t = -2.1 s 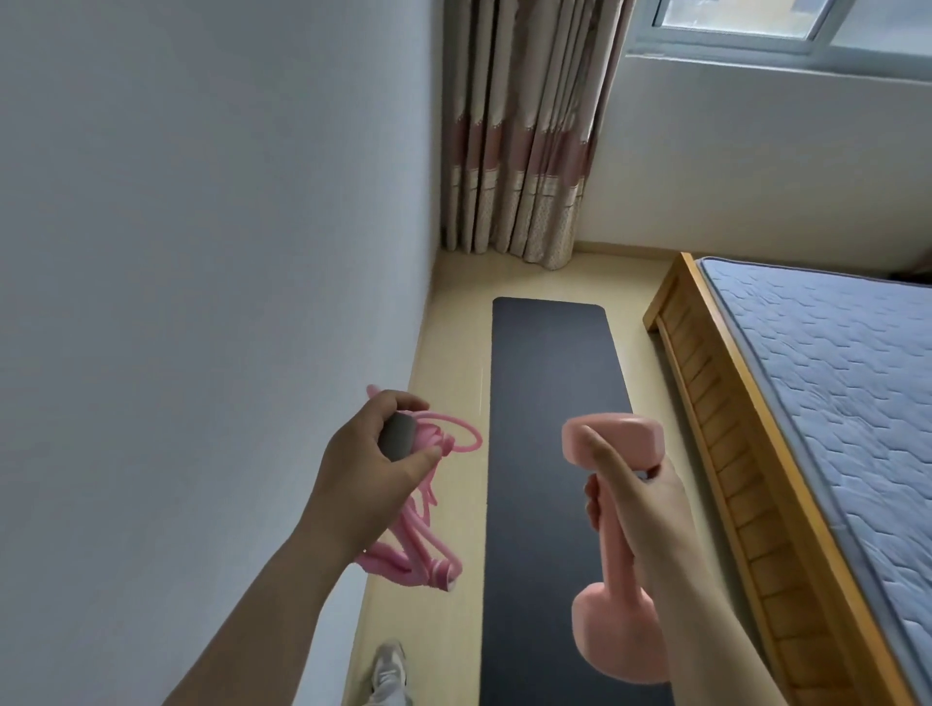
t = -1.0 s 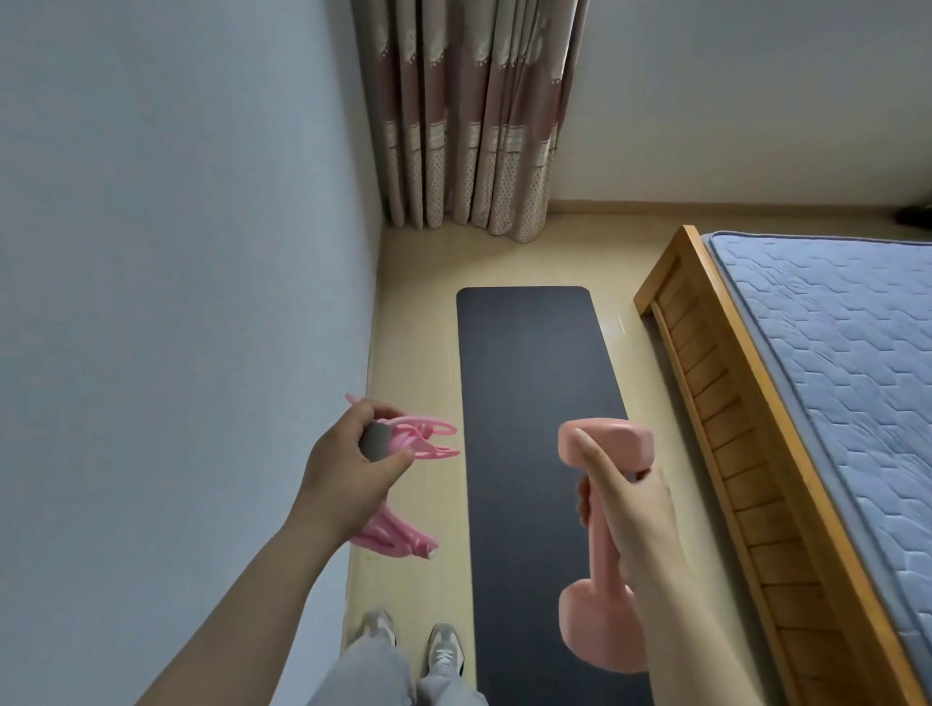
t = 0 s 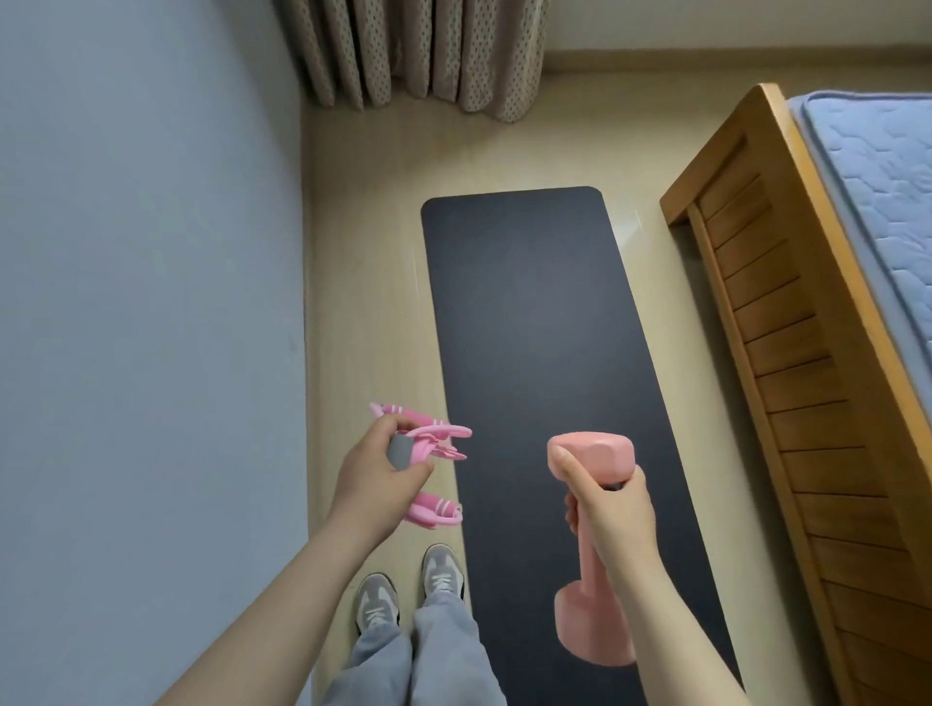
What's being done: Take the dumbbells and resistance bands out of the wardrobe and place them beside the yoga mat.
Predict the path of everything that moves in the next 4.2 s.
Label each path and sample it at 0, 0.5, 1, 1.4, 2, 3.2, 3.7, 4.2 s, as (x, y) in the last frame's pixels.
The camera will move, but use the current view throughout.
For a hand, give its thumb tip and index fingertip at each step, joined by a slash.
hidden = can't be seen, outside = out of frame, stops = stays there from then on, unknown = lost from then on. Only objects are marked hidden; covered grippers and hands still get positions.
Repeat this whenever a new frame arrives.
pink dumbbell: (591, 553) (523, 487) (508, 471) (517, 486) (490, 450) (397, 407) (385, 377) (382, 373)
pink figure-eight resistance tube with grey sleeve: (400, 450) (441, 419) (468, 383) (500, 391) (509, 394) stops
left hand: (425, 454)/(431, 428) (455, 424)/(457, 413) (479, 393)/(476, 383) (508, 406)/(507, 385) (468, 438)/(469, 439) (374, 404)/(375, 399) (356, 371)/(359, 368) (354, 369)/(350, 362)
right hand: (558, 451)/(582, 455) (514, 433)/(524, 440) (504, 430)/(513, 430) (519, 443)/(522, 450) (498, 412)/(496, 413) (421, 396)/(425, 400) (411, 367)/(413, 372) (408, 364)/(412, 363)

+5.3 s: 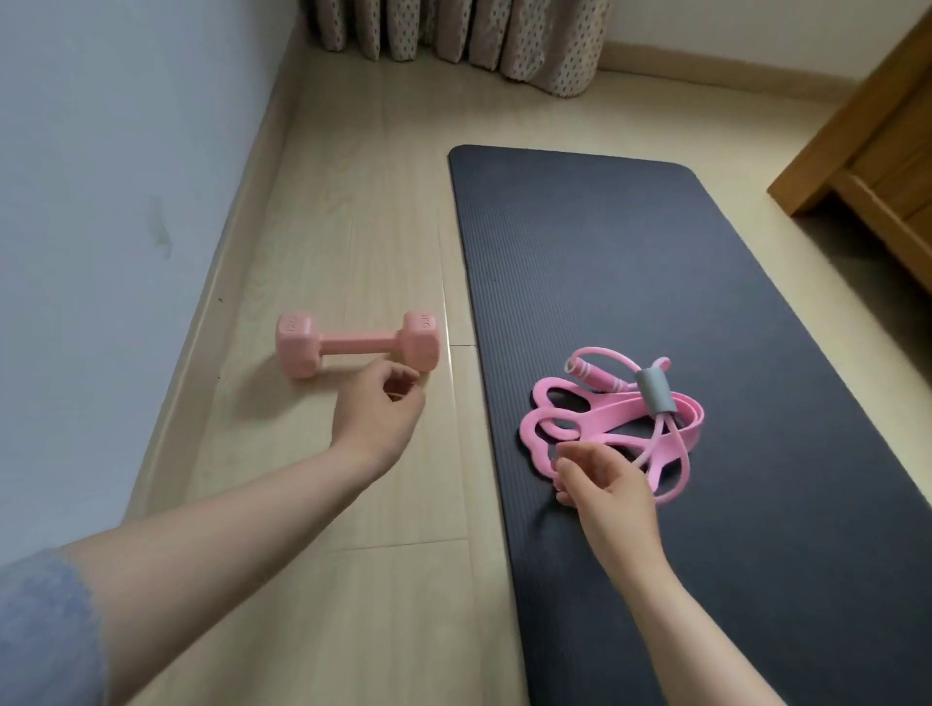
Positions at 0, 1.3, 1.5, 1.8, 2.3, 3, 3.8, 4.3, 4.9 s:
flat pink resistance band with heart handles: (612, 437) (604, 448) (601, 452) (636, 439) (644, 354) (376, 441) (340, 590) (336, 609) (339, 620)
left hand: (418, 385)/(421, 377) (536, 461)/(537, 449) (545, 492)/(519, 474) (620, 342)/(619, 378) (575, 168)/(593, 223) (303, 365)/(308, 394) (282, 440)/(283, 400) (345, 526)/(329, 512) (357, 550)/(321, 477)
right hand: (561, 464)/(554, 452) (618, 505)/(624, 502) (623, 510)/(628, 502) (612, 470)/(620, 438) (610, 391)/(603, 426) (403, 417)/(383, 459) (351, 583)/(329, 596) (360, 619)/(345, 643) (382, 649)/(362, 651)

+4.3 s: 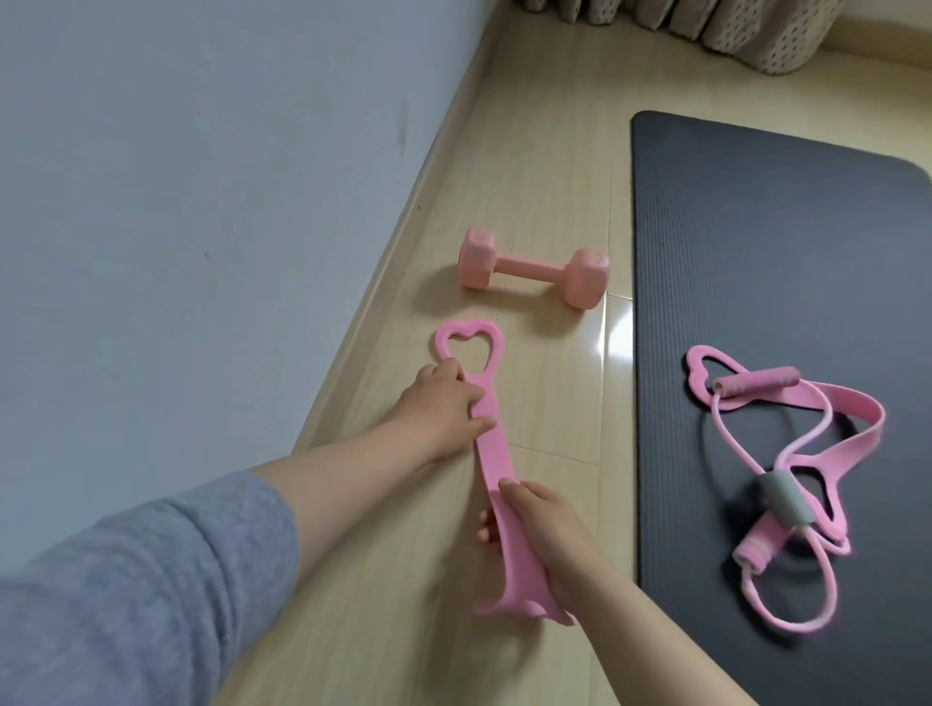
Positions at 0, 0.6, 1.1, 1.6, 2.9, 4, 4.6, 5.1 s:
flat pink resistance band with heart handles: (495, 463) (494, 477) (444, 476) (436, 496) (456, 538) stops
flat pink resistance band with heart handles: (868, 408) (868, 408) (868, 408) (868, 408) (868, 408) (845, 462) outside outside
pink figure-eight resistance tube with grey sleeve: (786, 498) (786, 498) (786, 498) (786, 498) (786, 498) (786, 498) (687, 415) (739, 437)
left hand: (494, 414)/(477, 404) (499, 440)/(476, 372) (467, 428)/(464, 364) (461, 428)/(447, 355) (602, 495)/(601, 487) (675, 480)/(671, 473) (776, 465)/(754, 415) outside/(902, 367)
right hand: (501, 489)/(484, 504) (517, 517)/(498, 514) (435, 538)/(426, 547) (436, 561)/(452, 590) (793, 522)/(787, 522) outside outside unknown

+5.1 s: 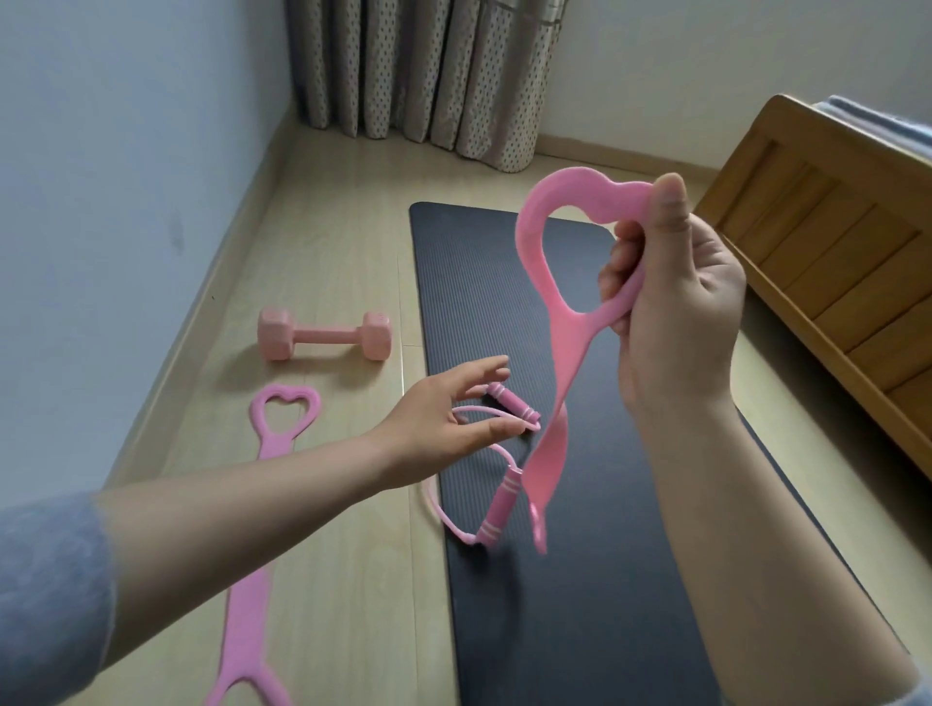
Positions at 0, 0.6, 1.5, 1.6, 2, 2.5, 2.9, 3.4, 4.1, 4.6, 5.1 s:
flat pink resistance band with heart handles: (561, 408) (513, 386) (402, 473) (393, 481) (404, 457) (363, 354) (347, 340) (366, 363) (402, 402) (401, 518) (400, 522)
pink figure-eight resistance tube with grey sleeve: (459, 422) (448, 461) (415, 452) (415, 452) (415, 452) (415, 452) (392, 468) (486, 438) (494, 493) stops
left hand: (526, 425)/(511, 353) (527, 405)/(523, 365) (395, 475)/(391, 501) (389, 484)/(385, 510) (395, 422)/(399, 453) (351, 330)/(366, 363) (330, 323)/(347, 350) (356, 347)/(367, 378) (391, 390)/(399, 401) (348, 505)/(342, 514) (376, 537)/(413, 507)
right hand: (673, 186)/(621, 236) (633, 150)/(574, 206) (449, 271)/(426, 307) (439, 303)/(418, 334) (468, 359)/(456, 380) (428, 520)/(423, 513) (375, 601)/(379, 577) (589, 463)/(604, 497) (408, 476)/(391, 507) (400, 609)/(406, 631) (407, 608)/(428, 643)

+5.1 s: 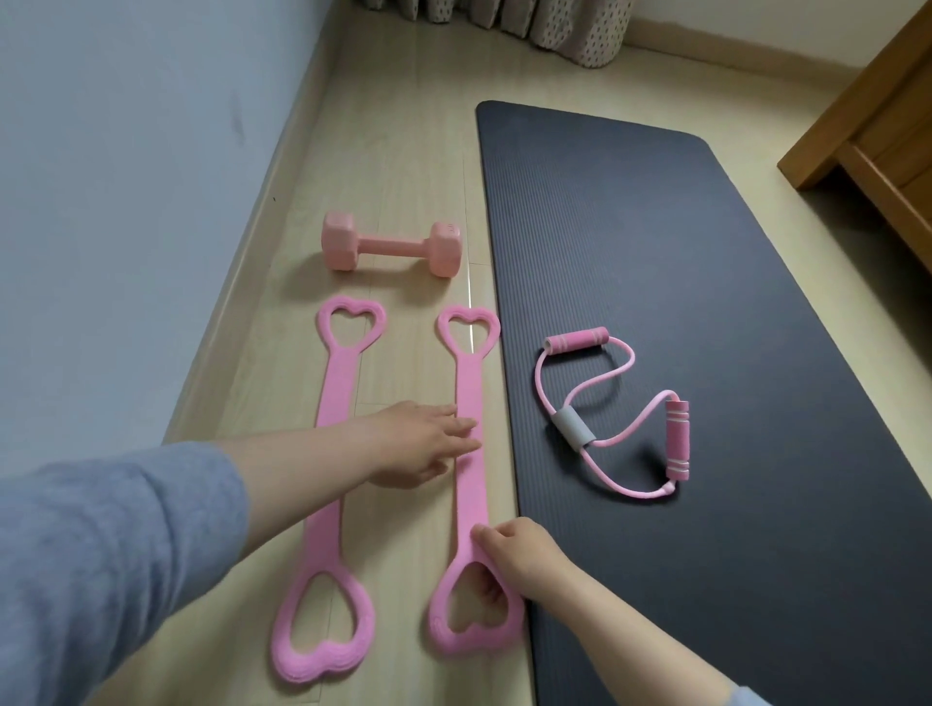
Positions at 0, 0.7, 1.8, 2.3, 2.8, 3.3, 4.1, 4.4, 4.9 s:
pink figure-eight resistance tube with grey sleeve: (574, 426) (574, 426) (463, 485) outside outside outside outside outside outside
left hand: (447, 457)/(484, 431) (453, 438)/(470, 414) (428, 464)/(417, 471) outside outside outside outside outside outside
right hand: (477, 527)/(499, 562) (563, 453)/(569, 430) (488, 483)/(475, 477) outside outside outside outside outside outside

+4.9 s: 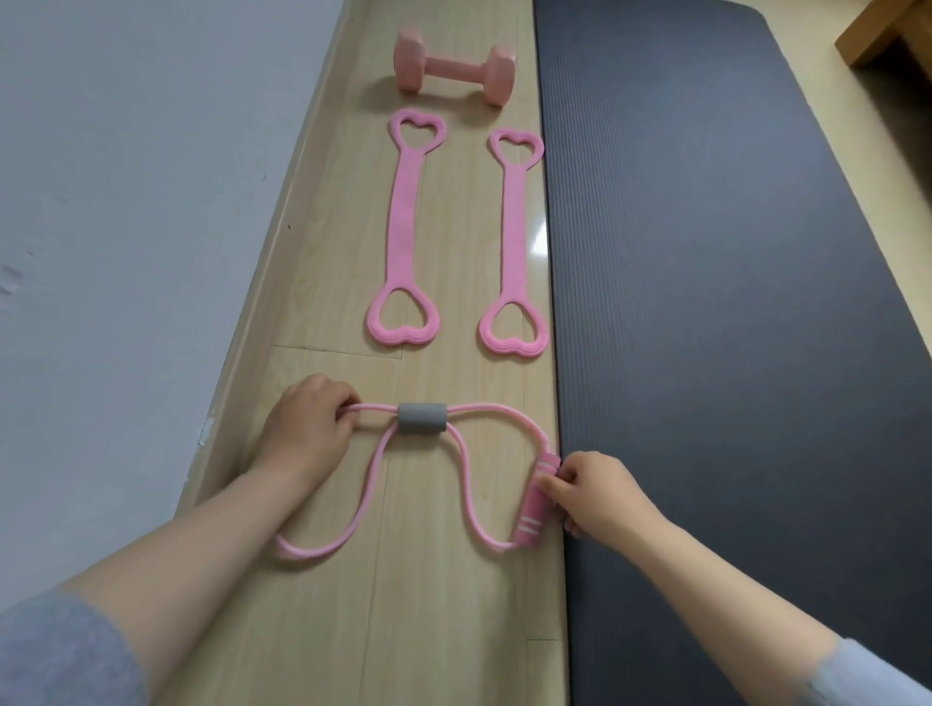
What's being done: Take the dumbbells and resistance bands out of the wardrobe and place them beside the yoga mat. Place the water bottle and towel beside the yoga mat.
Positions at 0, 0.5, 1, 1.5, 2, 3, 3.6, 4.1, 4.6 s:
pink figure-eight resistance tube with grey sleeve: (422, 416) (411, 399) (411, 399) (411, 399) (411, 399) hidden hidden hidden hidden
left hand: (357, 412)/(354, 409) (337, 375)/(342, 359) (419, 347)/(428, 330) unknown
right hand: (542, 473)/(560, 498) (547, 420)/(559, 439) (629, 388)/(607, 387) unknown

